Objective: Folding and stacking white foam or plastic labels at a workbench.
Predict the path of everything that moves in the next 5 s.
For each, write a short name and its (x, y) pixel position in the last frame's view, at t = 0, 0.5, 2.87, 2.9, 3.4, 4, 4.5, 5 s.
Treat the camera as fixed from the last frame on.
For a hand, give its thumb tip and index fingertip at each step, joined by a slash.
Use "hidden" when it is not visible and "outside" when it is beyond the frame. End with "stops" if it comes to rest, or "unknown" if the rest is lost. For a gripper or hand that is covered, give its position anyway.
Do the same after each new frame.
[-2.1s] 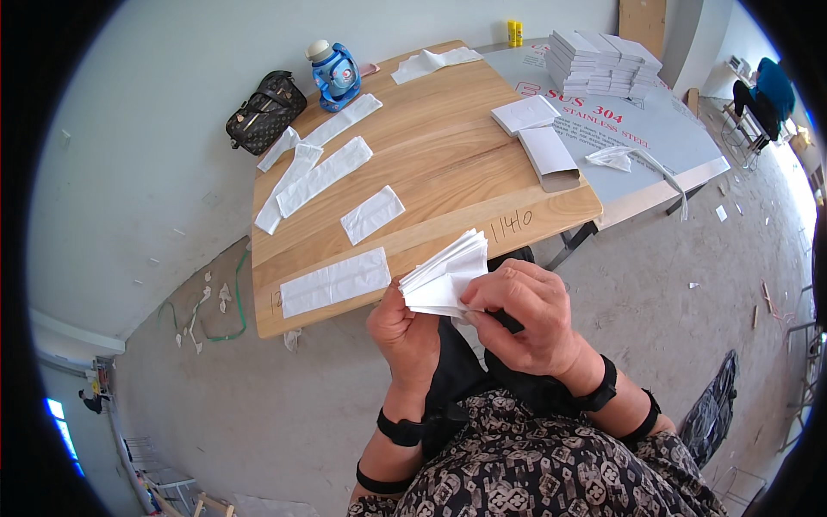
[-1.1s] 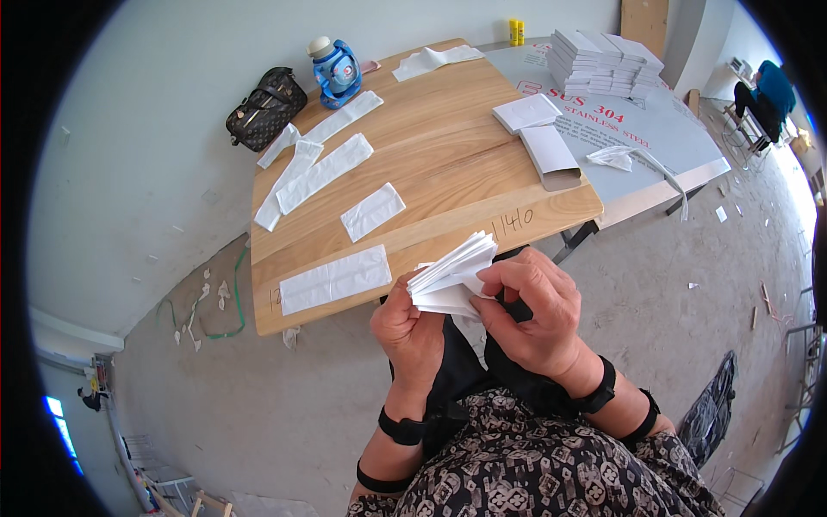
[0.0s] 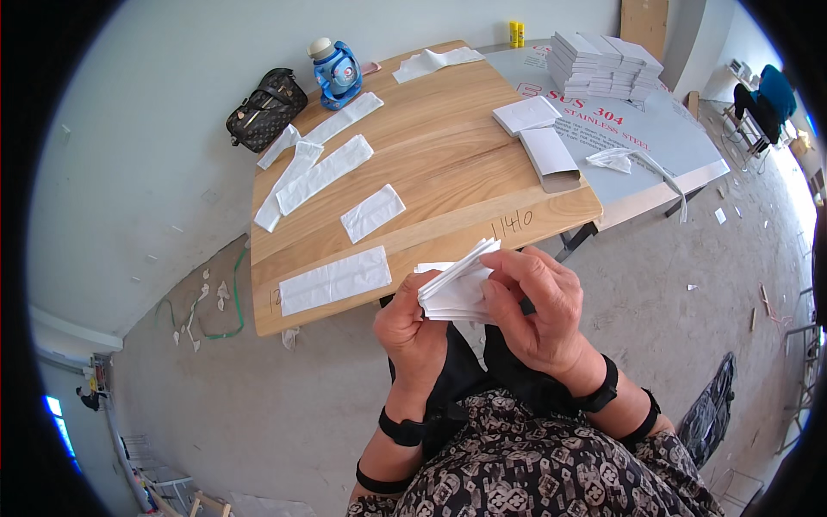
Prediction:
right hand: (490, 293)/(489, 269) (498, 285)/(503, 280) (489, 309)/(493, 298) (490, 307)/(493, 294) (501, 289)/(502, 280) (497, 289)/(497, 272) (492, 314)/(487, 301) (491, 317)/(489, 299)

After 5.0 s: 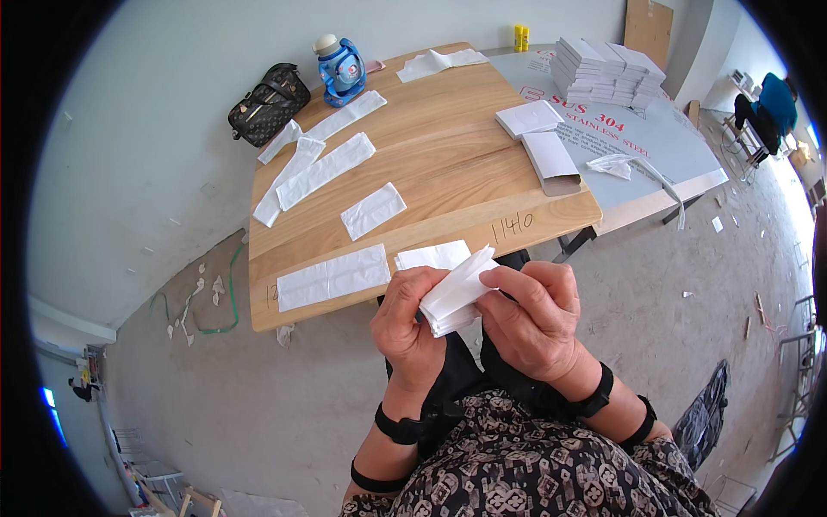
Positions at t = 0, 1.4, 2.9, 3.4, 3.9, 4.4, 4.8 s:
stack of folded white labels: (457, 293) (439, 300) (446, 229) stops
left hand: (446, 290)/(443, 274) (432, 290)/(428, 270) (419, 240)/(414, 232) (417, 251)/(397, 227) (414, 252)/(393, 223) (416, 245)/(406, 227) (419, 239)/(416, 234)
right hand: (493, 316)/(492, 298) (468, 339)/(477, 295) (472, 224)/(474, 215) (483, 216)/(488, 208) (480, 236)/(486, 223) (473, 244)/(475, 230) (473, 244)/(484, 222)

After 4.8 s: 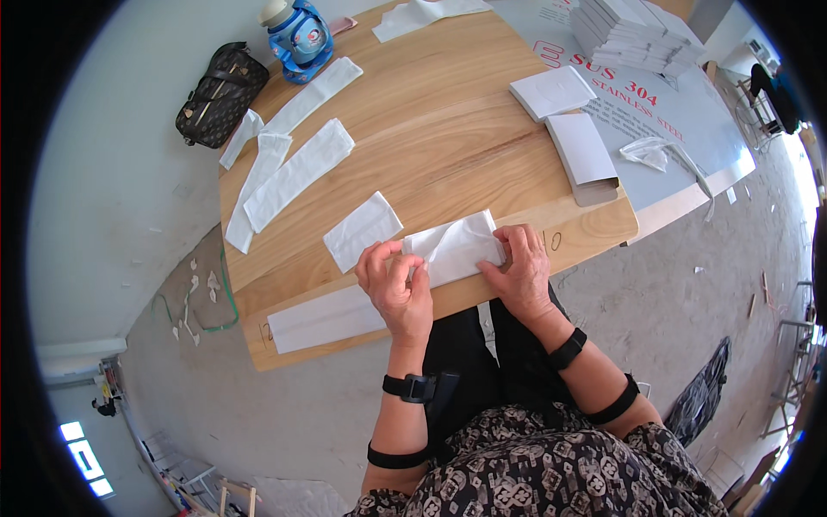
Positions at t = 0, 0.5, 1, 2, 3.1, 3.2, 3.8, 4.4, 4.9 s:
single white label strip: (363, 231) (363, 231) (363, 231) (363, 231) (363, 231) (363, 231) (367, 226) (401, 246) (448, 276)
left hand: (421, 265)/(418, 265) (425, 273)/(419, 274) (433, 270)/(435, 259) (479, 243)/(466, 247) (336, 279)/(334, 280) (336, 279)/(334, 280) (339, 243)/(326, 244) (417, 255)/(392, 244) (469, 303)/(458, 276)
right hand: (487, 264)/(499, 236) (483, 263)/(497, 231) (484, 264)/(495, 238) (481, 268)/(486, 251) (481, 260)/(491, 245) (481, 260)/(491, 245) (485, 258)/(493, 240) (459, 273)/(450, 263) (487, 280)/(473, 280)

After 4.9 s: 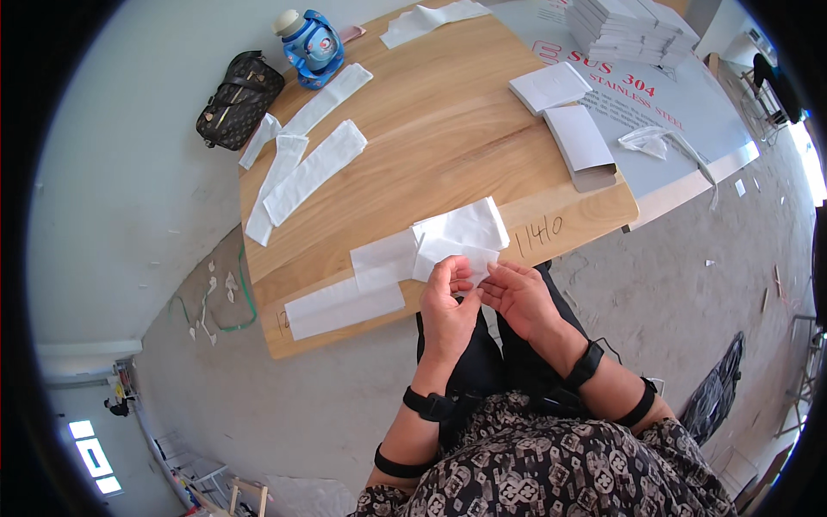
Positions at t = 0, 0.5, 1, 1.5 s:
single white label strip: (455, 258) (454, 263) (454, 267) (486, 253)
left hand: (476, 286)/(465, 259) (474, 287)/(471, 285) (477, 277)/(472, 279) (417, 264)/(414, 261)
right hand: (493, 264)/(480, 265) (501, 260)/(484, 268) (480, 286)/(481, 294) (552, 226)/(553, 231)

